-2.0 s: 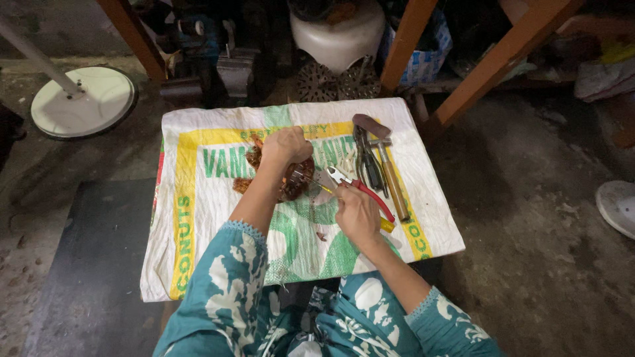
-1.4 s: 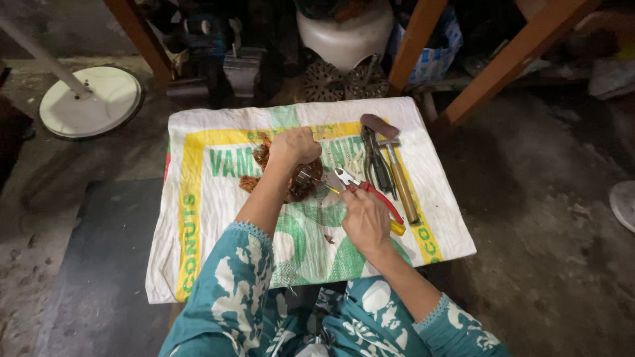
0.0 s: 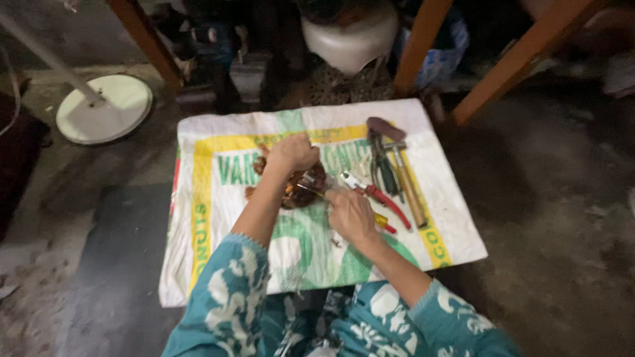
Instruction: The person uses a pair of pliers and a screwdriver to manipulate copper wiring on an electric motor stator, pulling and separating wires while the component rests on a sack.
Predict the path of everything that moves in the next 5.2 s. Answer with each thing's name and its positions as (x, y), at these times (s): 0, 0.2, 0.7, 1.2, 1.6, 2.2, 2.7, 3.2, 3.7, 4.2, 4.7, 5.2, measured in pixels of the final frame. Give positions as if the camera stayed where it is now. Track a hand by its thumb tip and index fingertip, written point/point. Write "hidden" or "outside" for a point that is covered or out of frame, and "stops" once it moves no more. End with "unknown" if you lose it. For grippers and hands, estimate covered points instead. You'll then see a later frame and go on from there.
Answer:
yellow-handled screwdriver: (345, 206) (343, 202) (354, 201) (357, 204) (351, 204) (346, 212) (352, 209) (345, 222) stops
red-handled cutting pliers: (373, 194) (373, 194) (373, 194) (373, 194) (373, 194) (373, 194) (373, 194) (363, 192) (339, 204) (342, 187) stops
right hand: (337, 200)/(328, 194) (345, 205)/(336, 195) (354, 203)/(345, 192) (354, 203)/(345, 192) (345, 200)/(337, 194) (343, 216)/(341, 205) (356, 214)/(356, 206) (359, 209)/(369, 184) (346, 224)/(350, 209) (350, 204)/(356, 196) (349, 199)/(354, 187) (351, 196)/(356, 184)

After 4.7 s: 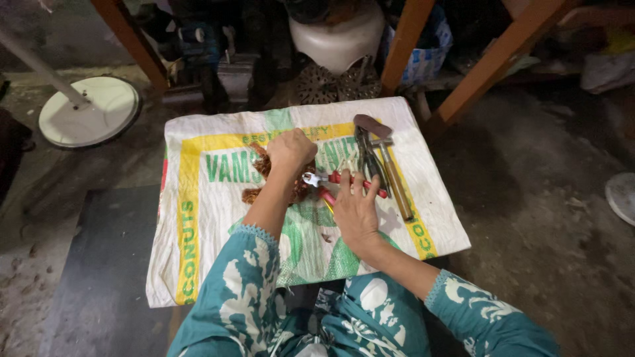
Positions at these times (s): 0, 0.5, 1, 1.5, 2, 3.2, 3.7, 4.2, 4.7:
red-handled cutting pliers: (336, 185) (337, 187) (337, 186) (337, 188) (336, 189) (344, 203) (352, 190) (346, 188) (345, 187)
right hand: (344, 201)/(348, 189) (345, 198)/(350, 186) (349, 198)/(351, 181) (347, 198)/(350, 183) (346, 202)/(351, 197) (357, 223)/(360, 217) (352, 205)/(356, 196) (348, 211)/(349, 193) (340, 208)/(351, 191)

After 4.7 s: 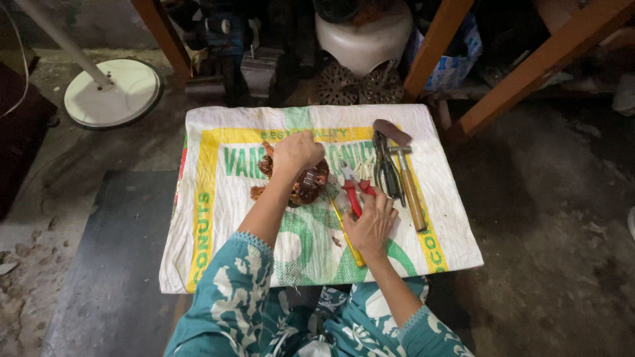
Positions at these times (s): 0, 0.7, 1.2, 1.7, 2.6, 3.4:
yellow-handled screwdriver: (344, 230) (344, 230) (344, 230) (351, 222) (361, 200) (361, 199)
right hand: (350, 212)/(362, 195) (349, 212)/(363, 199) (346, 210)/(358, 201) (354, 236)/(361, 227) (365, 208)/(374, 202) (362, 206)/(373, 201)

